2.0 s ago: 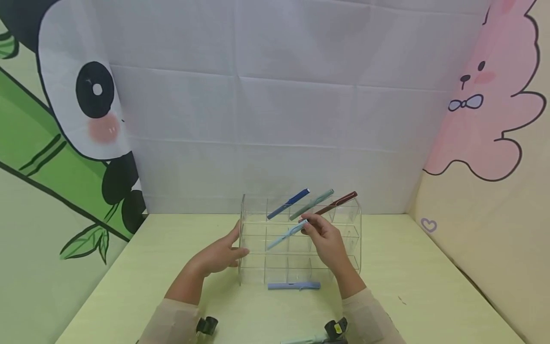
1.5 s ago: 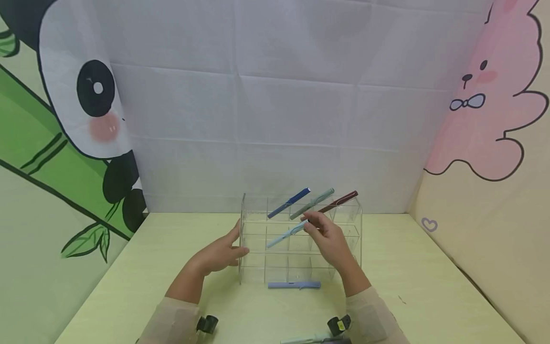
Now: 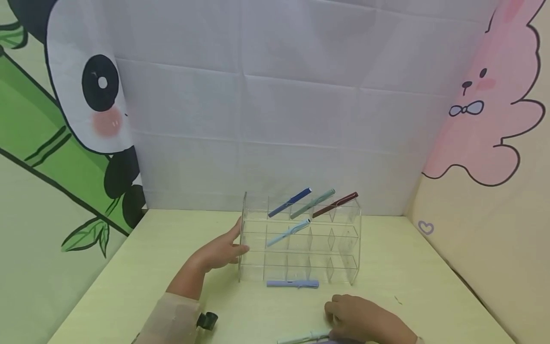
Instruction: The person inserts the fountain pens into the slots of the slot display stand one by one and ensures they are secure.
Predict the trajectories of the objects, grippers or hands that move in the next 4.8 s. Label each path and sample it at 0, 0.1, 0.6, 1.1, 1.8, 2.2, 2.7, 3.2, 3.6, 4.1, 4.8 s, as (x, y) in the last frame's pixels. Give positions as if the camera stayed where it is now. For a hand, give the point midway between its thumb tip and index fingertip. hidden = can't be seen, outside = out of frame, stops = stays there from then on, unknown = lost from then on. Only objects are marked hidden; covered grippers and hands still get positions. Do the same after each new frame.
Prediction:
pale mint-green fountain pen: (309, 338) (310, 338) (311, 311) (307, 286) (300, 282) (299, 281) (297, 280) (304, 252) (323, 225) (333, 221) (311, 234)
right hand: (323, 329) (323, 329) (324, 301) (304, 268) (291, 267) (287, 268) (284, 268) (294, 232) (329, 208) (337, 209) (320, 220)

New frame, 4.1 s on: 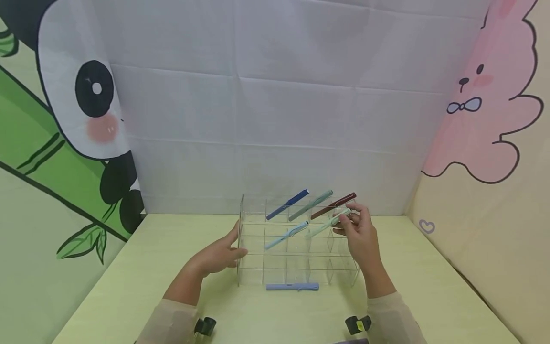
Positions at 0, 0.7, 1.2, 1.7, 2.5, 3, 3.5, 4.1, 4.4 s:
pale mint-green fountain pen: (331, 223) (310, 236) stops
dark purple fountain pen: (349, 342) (349, 342) (349, 342) (349, 342) (349, 342) outside (333, 307) (311, 287) (311, 286)
right hand: (335, 210) (319, 222) (320, 220) (337, 223) outside (345, 341) (337, 299) (303, 275) (300, 273)

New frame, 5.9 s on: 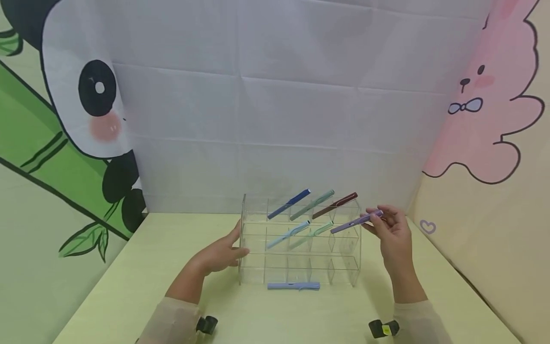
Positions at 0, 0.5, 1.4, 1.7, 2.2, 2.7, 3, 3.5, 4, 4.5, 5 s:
dark purple fountain pen: (357, 222) (335, 234) stops
pale lavender fountain pen: hidden hidden hidden hidden hidden hidden (325, 332) (315, 286) (296, 292) (298, 288) (303, 247)
right hand: (365, 211) (343, 223) (358, 223) (350, 239) outside outside (336, 318) (305, 273) (286, 278) (287, 272) (303, 236)

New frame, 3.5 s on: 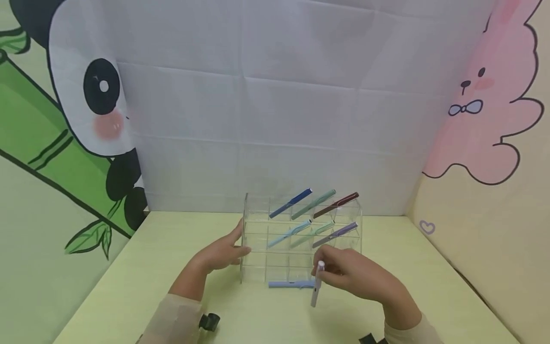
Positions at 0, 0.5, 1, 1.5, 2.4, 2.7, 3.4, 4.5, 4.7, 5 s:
pale lavender fountain pen: (317, 284) (298, 290) (300, 286) (305, 246) (289, 264) stops
periwinkle-blue fountain pen: (295, 284) (295, 284) (295, 284) (295, 284) (295, 284) (295, 284) (295, 284) (304, 295) (312, 303) (308, 295)
right hand: (307, 271) (288, 276) (289, 270) (305, 235) (294, 257) (293, 258) (305, 261) (306, 300) (318, 301) (314, 292)

